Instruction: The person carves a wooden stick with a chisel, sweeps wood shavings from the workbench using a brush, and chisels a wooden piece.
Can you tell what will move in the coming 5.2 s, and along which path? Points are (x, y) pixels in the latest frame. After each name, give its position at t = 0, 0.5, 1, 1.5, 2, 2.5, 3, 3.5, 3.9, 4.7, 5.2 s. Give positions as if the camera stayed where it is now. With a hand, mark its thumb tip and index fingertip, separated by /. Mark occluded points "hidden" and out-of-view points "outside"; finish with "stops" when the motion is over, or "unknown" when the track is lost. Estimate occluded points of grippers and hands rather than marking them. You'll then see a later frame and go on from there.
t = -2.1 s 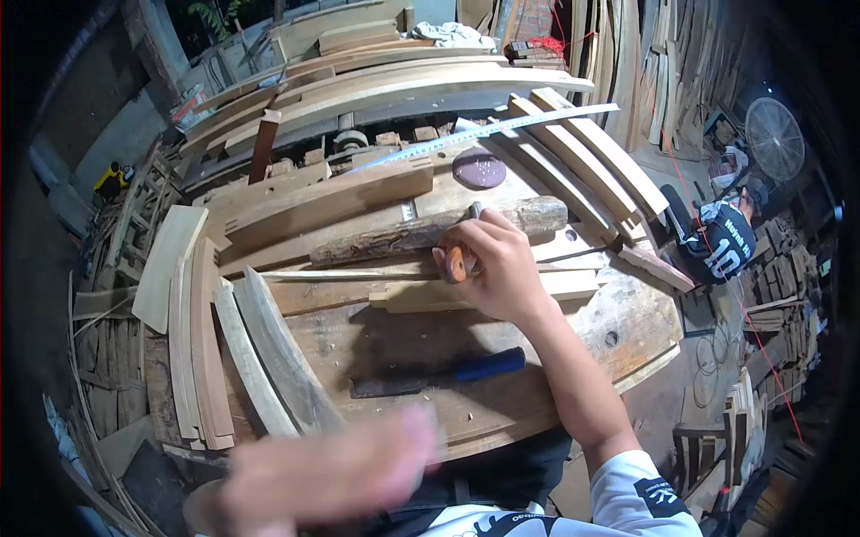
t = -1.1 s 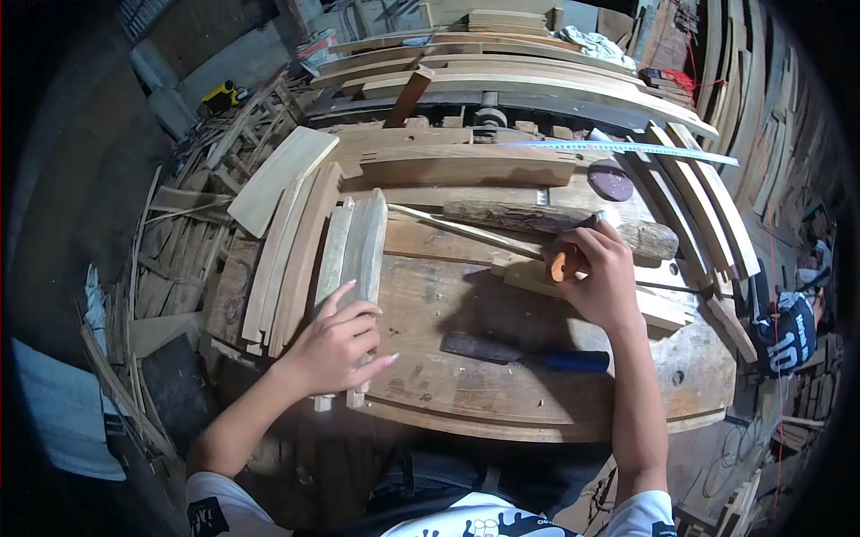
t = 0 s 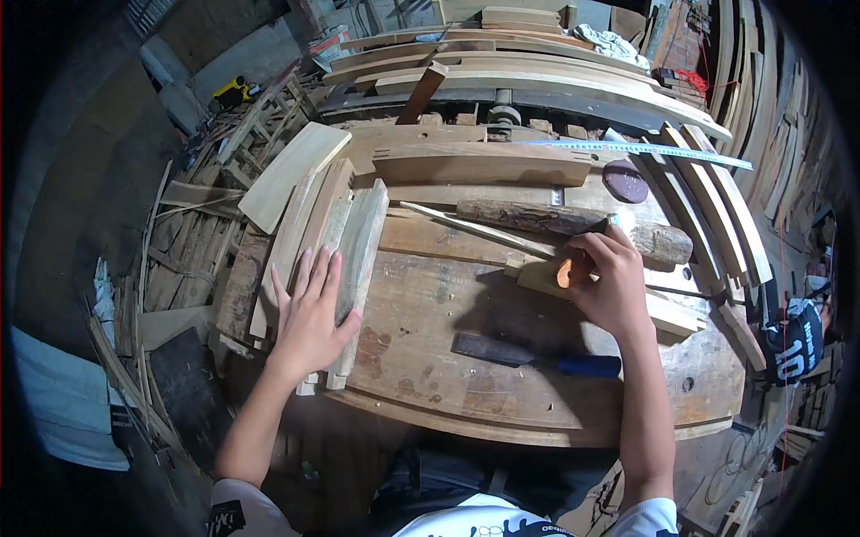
paintbrush with orange wooden handle: (575, 267) (577, 264) (575, 269) (572, 269) (573, 269) (569, 271) (615, 251) (604, 263) (507, 320) (513, 330) (513, 330)
chisel with blue handle: (540, 360) (540, 360) (540, 360) (540, 360) (540, 360) (540, 360) (540, 360) (540, 360) (540, 360) (623, 374) (672, 239)
curved grey wooden piece: (357, 278) (359, 261) (358, 262) (356, 262) (352, 264) (351, 265) (351, 252) stops
curved pale whitish wooden piece: (329, 250) (335, 229) (336, 227) (337, 224) (313, 308) (314, 312) (316, 283) (319, 254) stops
left hand: (355, 314)/(333, 253) (359, 287)/(337, 236) unknown
right hand: (578, 277)/(576, 249) (576, 279)/(575, 249) (574, 281)/(574, 250) (574, 281)/(574, 252) (575, 281)/(577, 253) (570, 286)/(574, 253) (606, 242)/(615, 235) (582, 274)/(597, 254) (539, 379)/(520, 345) (655, 401)/(688, 369) (745, 222)/(738, 197)

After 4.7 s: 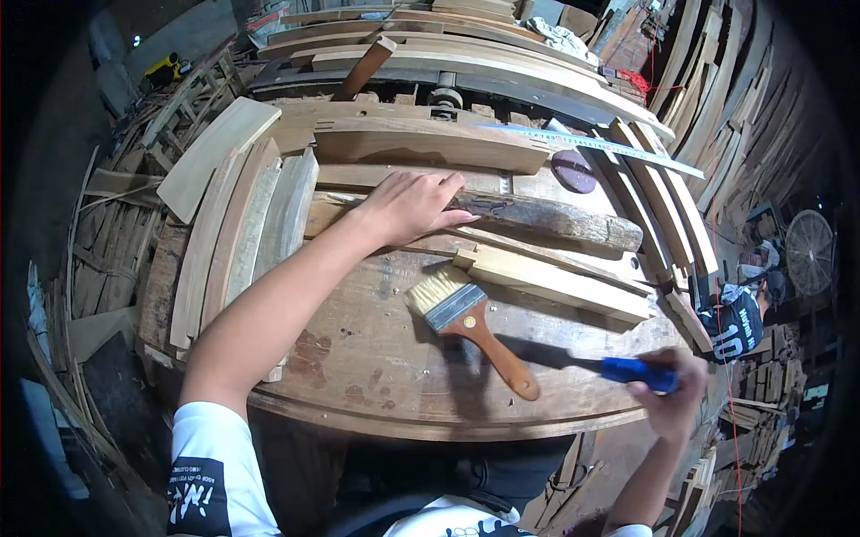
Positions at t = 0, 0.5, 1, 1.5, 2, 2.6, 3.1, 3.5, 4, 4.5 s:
chisel with blue handle: (585, 364) (643, 234) (607, 205) (605, 209) (602, 209) (605, 214) (603, 213) (599, 215) (594, 214) (558, 221)
right hand: (621, 389)/(651, 357) (720, 224)/(710, 199) (674, 200)/(663, 186) (663, 206)/(651, 194) (655, 208)/(649, 198) (651, 200)/(654, 209) (652, 201)/(655, 212) (648, 204)/(652, 214) (644, 202)/(646, 213) (612, 196)/(617, 207)

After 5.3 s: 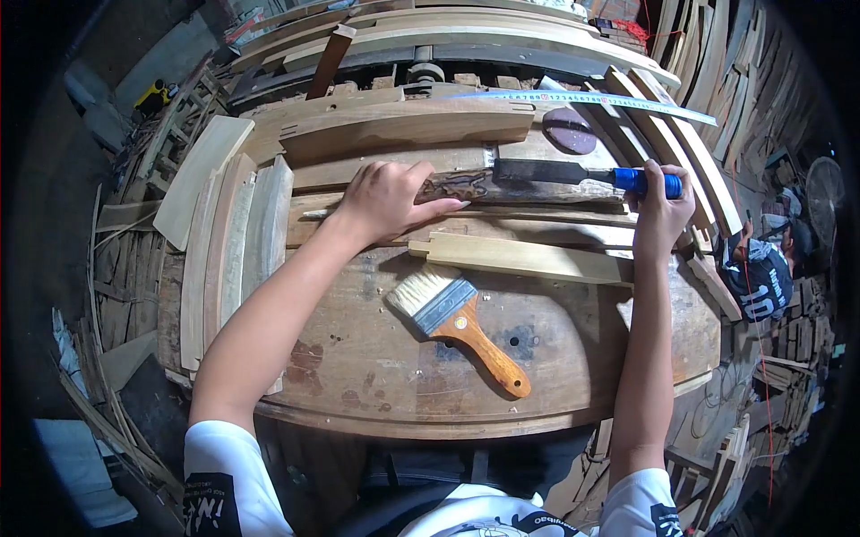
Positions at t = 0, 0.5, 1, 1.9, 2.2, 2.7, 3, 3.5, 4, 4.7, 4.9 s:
chisel with blue handle: (597, 175) (596, 174) (596, 174) (595, 176) (595, 176) (594, 175) (600, 174) (555, 148) (552, 113) (557, 131) (522, 145)
left hand: (452, 206)/(423, 181) (455, 190)/(430, 179) (447, 177)/(436, 169) (439, 185)/(440, 175) (439, 178)/(432, 171) (439, 172)/(436, 164) (443, 180)/(430, 160) (447, 197)/(432, 169) (442, 197)/(431, 168) stops
right hand: (652, 156)/(656, 171) (647, 159)/(655, 167) (644, 159)/(653, 165) (643, 158)/(651, 166) (644, 158)/(652, 166) (642, 159)/(650, 165) (652, 153)/(650, 162) (618, 66)/(617, 74) outside/(628, 47) (639, 36)/(634, 98) (586, 44)/(577, 79)

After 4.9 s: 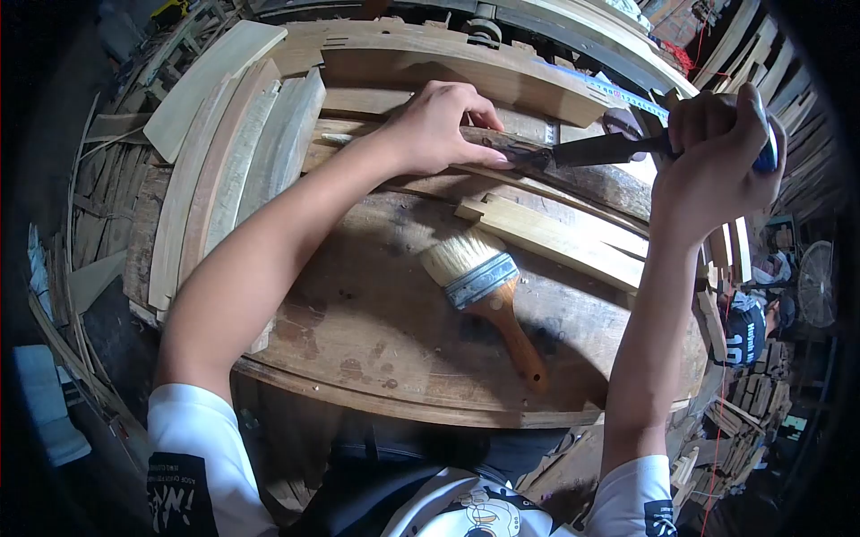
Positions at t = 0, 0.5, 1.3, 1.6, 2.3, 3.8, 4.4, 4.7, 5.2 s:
chisel with blue handle: (648, 144) (689, 144) (653, 146) (682, 148) (642, 148) (616, 142) (603, 150) (605, 150) (619, 140)
right hand: (744, 90)/(725, 113) (792, 132)/(766, 165) (757, 105)/(736, 141) (799, 130)/(773, 180) (766, 103)/(730, 136) (728, 86)/(722, 103) (694, 96)/(699, 102) (696, 90)/(701, 105) (677, 75)/(693, 101)

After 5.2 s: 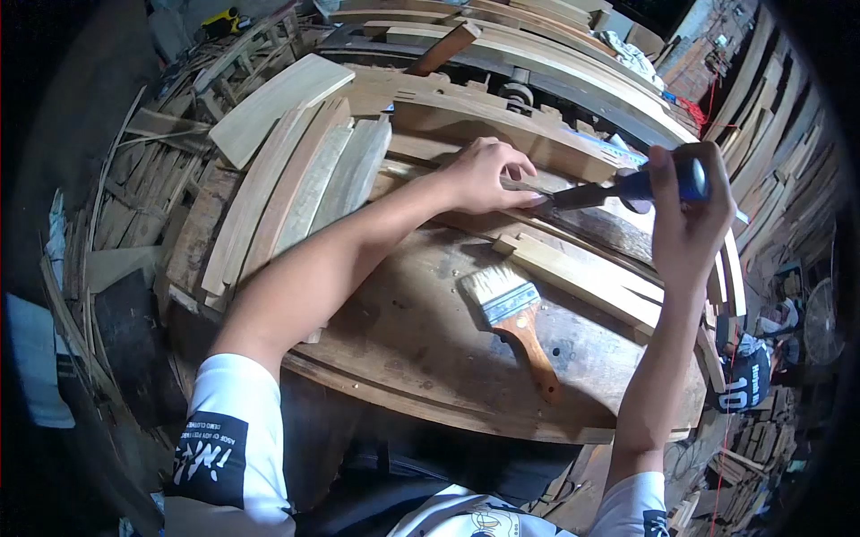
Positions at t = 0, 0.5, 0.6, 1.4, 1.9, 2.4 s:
chisel with blue handle: (614, 191) (629, 169) (603, 139) (619, 159) (615, 123) (602, 109)
thick rough stick with bark: (578, 212) (610, 221) (610, 221) (600, 221) (596, 209) (595, 208)
left hand: (534, 200)/(533, 173) (639, 207)/(639, 185) (656, 162)/(625, 159) (667, 134)/(626, 153) (645, 52)/(606, 94) (623, 33)/(588, 69)
right hand: (652, 144)/(667, 160) (637, 198)/(660, 174) (643, 220)/(662, 191) (624, 250)/(627, 220) (625, 238)/(628, 210) (626, 238)/(629, 211)

